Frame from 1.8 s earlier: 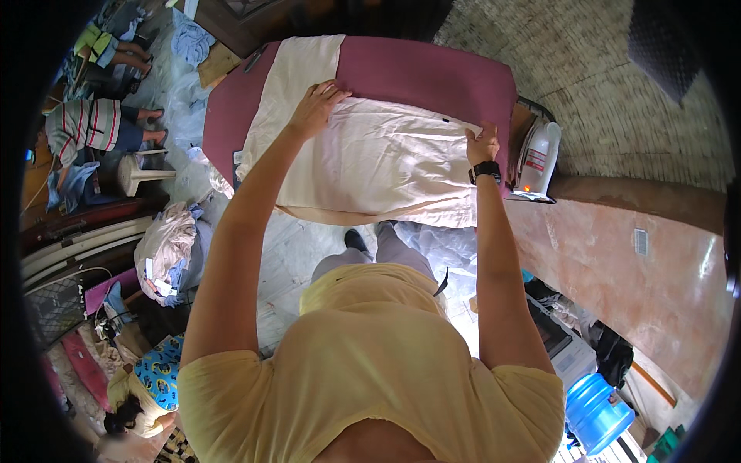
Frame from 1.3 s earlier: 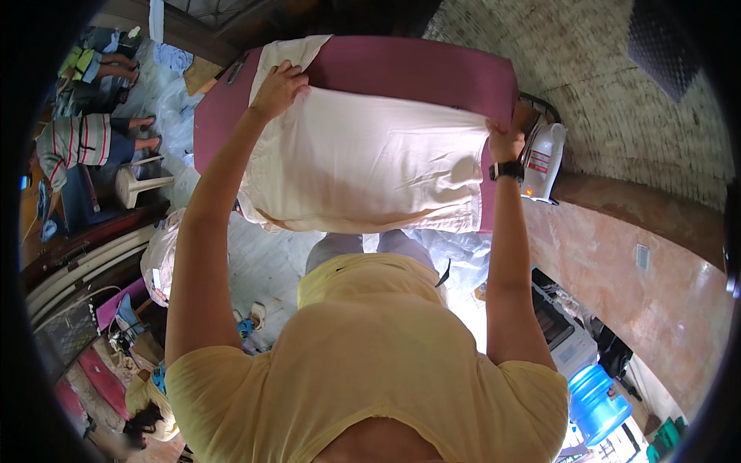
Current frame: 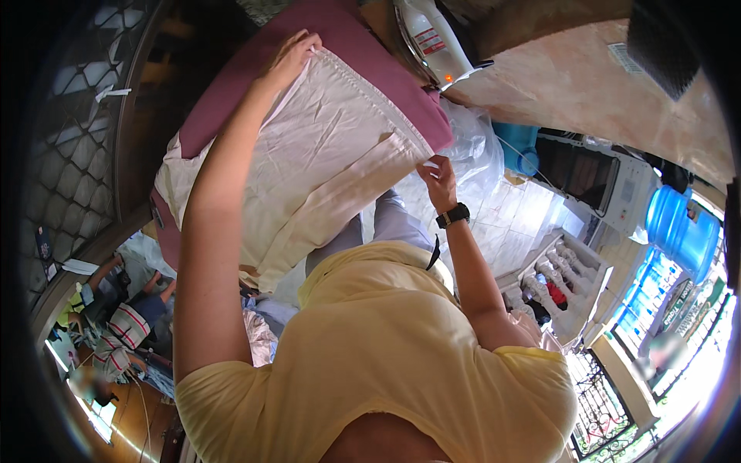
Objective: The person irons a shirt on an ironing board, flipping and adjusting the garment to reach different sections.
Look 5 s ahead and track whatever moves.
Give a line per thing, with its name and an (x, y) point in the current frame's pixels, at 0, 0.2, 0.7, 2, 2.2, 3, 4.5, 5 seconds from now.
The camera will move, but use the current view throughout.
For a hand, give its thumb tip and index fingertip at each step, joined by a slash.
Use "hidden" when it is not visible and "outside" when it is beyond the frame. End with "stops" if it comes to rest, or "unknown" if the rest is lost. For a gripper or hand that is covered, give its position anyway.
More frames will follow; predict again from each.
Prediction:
cream short-sleeved shirt: (310, 162) (310, 163) (303, 165) (286, 159) (280, 170) (268, 183) (291, 173) (290, 172)
small dark thread snips: (156, 214) (156, 214) (156, 214) (156, 214) (156, 214) (177, 191) (420, 151) (418, 148)
left hand: (311, 51)/(316, 45) (308, 49)/(308, 45) (376, 83)/(378, 77) (405, 132)/(405, 128) (399, 135)/(400, 128) (187, 198)/(185, 205) (405, 142)/(408, 143) (404, 141)/(408, 143)
right hand: (418, 165)/(425, 162) (419, 171)/(425, 170) (429, 157)/(438, 155) (421, 142)/(419, 138) (426, 141)/(425, 137) (313, 214)/(311, 193) (422, 146)/(417, 159) (418, 143)/(414, 153)

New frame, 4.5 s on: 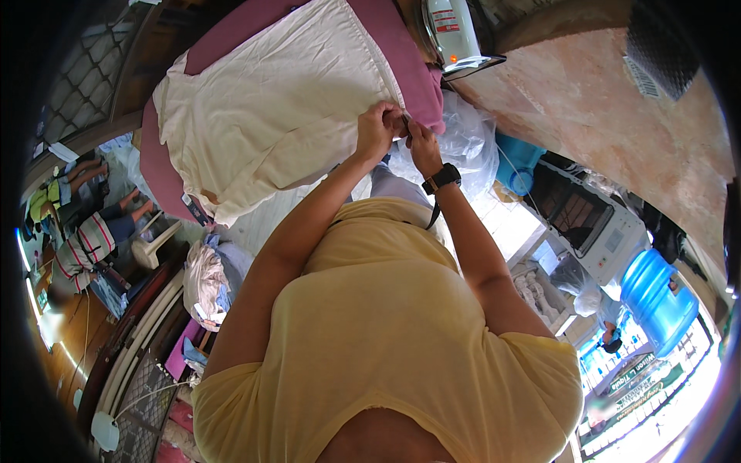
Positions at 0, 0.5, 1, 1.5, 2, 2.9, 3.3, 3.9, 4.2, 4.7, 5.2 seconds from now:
cream short-sleeved shirt: (278, 113) (278, 113) (279, 113) (269, 112) (269, 112) (269, 112) (277, 108) (284, 105) (277, 94) (276, 90) (264, 92)
small dark thread snips: (406, 124) (405, 120) (405, 119) (359, 117) (152, 141) (152, 123) (146, 125) stops
left hand: (395, 112)/(398, 114) (395, 110)/(398, 114) (392, 114)/(397, 115) (309, 169)/(297, 149) (160, 148)/(158, 152) (155, 127)/(146, 126) (202, 79)/(197, 65) (317, 5)/outside outside (370, 53)/(371, 44) (371, 36)/(382, 27)
right hand: (411, 121)/(403, 134) (408, 117)/(402, 128) (407, 116)/(404, 126) (360, 118)/(362, 114) (248, 124)/(245, 106) (377, 48)/(385, 36) outside (395, 102)/(406, 94) (395, 98)/(405, 101) (407, 98)/(418, 103) outside/(469, 16)

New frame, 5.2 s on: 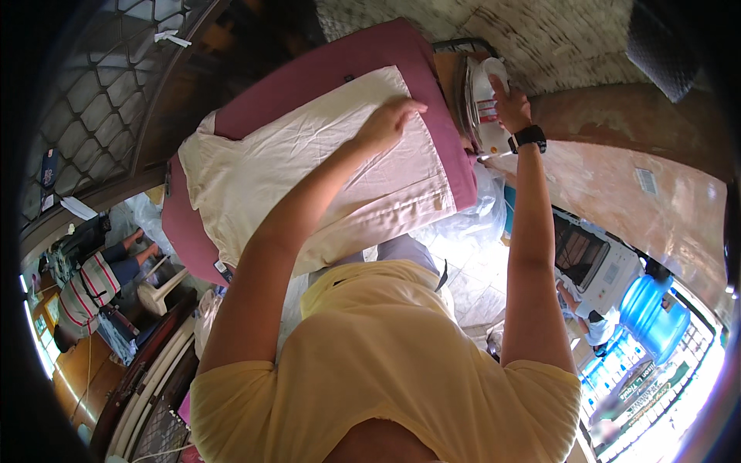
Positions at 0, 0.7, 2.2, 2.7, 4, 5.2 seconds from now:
cream short-sleeved shirt: (318, 171) (318, 171) (301, 194) (302, 197) (279, 222) (279, 226)
white electric iron: (489, 106) (410, 106) (273, 144) (261, 156) (236, 206) (243, 192)
left hand: (413, 119)/(423, 110) (377, 51)/(377, 47) (239, 138)/(235, 133) (218, 216)/(210, 216) (210, 194)/(213, 196) (223, 244)/(219, 243)
right hand: (489, 79)/(496, 97) (398, 88)/(428, 95) (258, 155)/(267, 125) (252, 168)/(256, 140) (227, 220)/(236, 191) (226, 205)/(242, 178)

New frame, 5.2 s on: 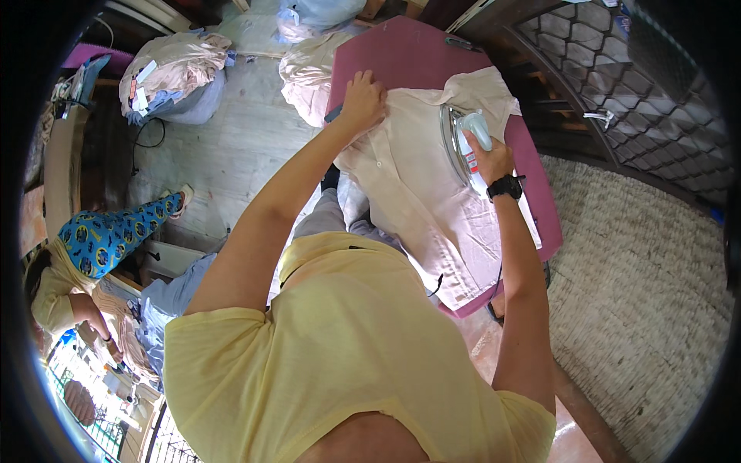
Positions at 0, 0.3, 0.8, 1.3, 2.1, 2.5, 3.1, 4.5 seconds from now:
white electric iron: (467, 145) (465, 145) (427, 114) (434, 116) (417, 102) (453, 163) (427, 94) (421, 122)
left hand: (385, 97)/(384, 90) (403, 90)/(396, 83) (380, 93)/(372, 81) (385, 101)/(383, 91) (370, 91)/(364, 81) (415, 89)/(412, 77) (385, 79)/(376, 75) (373, 91)/(369, 85)
right hand: (466, 134)/(476, 143) (462, 134)/(474, 142) (419, 106)/(442, 110) (423, 101)/(446, 110) (404, 90)/(425, 94) (447, 158)/(458, 162) (421, 81)/(437, 93) (413, 114)/(432, 115)

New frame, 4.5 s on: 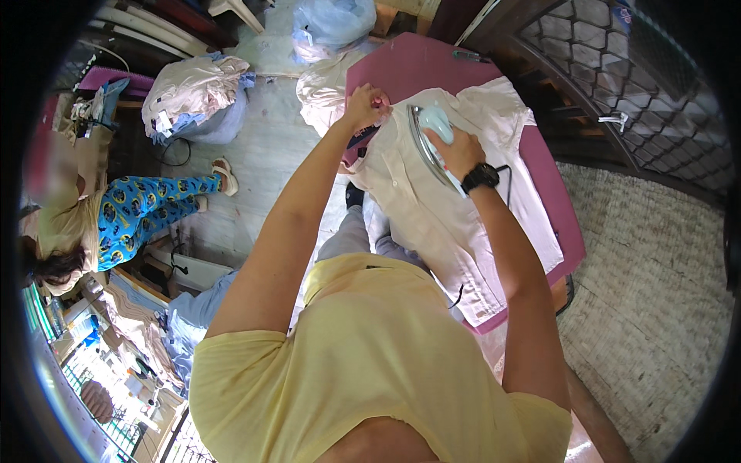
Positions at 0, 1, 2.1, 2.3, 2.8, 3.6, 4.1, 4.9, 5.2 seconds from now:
cream short-sleeved shirt: (446, 197) (448, 201) (452, 195) (456, 196) (457, 188) (468, 200) (473, 198) (474, 198) (477, 205)
white electric iron: (435, 141) (429, 149) (421, 143) (439, 157) (432, 128) (537, 291) (489, 210) (481, 228) (498, 265)
left hand: (388, 111)/(384, 105) (386, 105)/(387, 103) (369, 94)/(364, 91) (386, 96)/(379, 97) (392, 85)/(389, 83) (417, 104)/(402, 99) (419, 100)/(404, 93) (418, 96)/(403, 90) (423, 95)/(403, 87)
right hand: (426, 134)/(446, 133) (421, 147)/(442, 146) (403, 138)/(423, 134) (427, 153)/(444, 150) (418, 121)/(439, 118) (557, 294)/(552, 299) (492, 206)/(490, 207) (487, 226)/(482, 232) (506, 270)/(500, 274)

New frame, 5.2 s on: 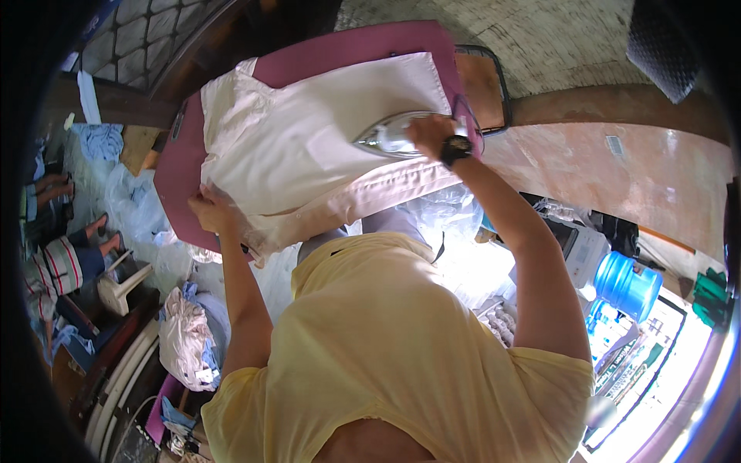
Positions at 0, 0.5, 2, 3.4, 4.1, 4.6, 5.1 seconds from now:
cream short-sleeved shirt: (324, 145) (332, 143) (340, 141) (341, 148) (335, 145) (333, 144) (340, 145)
white electric iron: (399, 135) (463, 140) (462, 153) (445, 94) (454, 108) (460, 160) (444, 95)
left hand: (205, 183)/(199, 196) (402, 63)/(398, 50) (416, 53)/(411, 53) (406, 50)/(408, 46) (418, 51)/(405, 43) (414, 57)/(404, 50) (414, 55)/(406, 52)
right hand: (408, 130)/(413, 136) (464, 134)/(472, 130) (461, 150)/(468, 153) (441, 78)/(448, 88) (454, 90)/(457, 98) (458, 158)/(468, 163) (440, 86)/(453, 96)

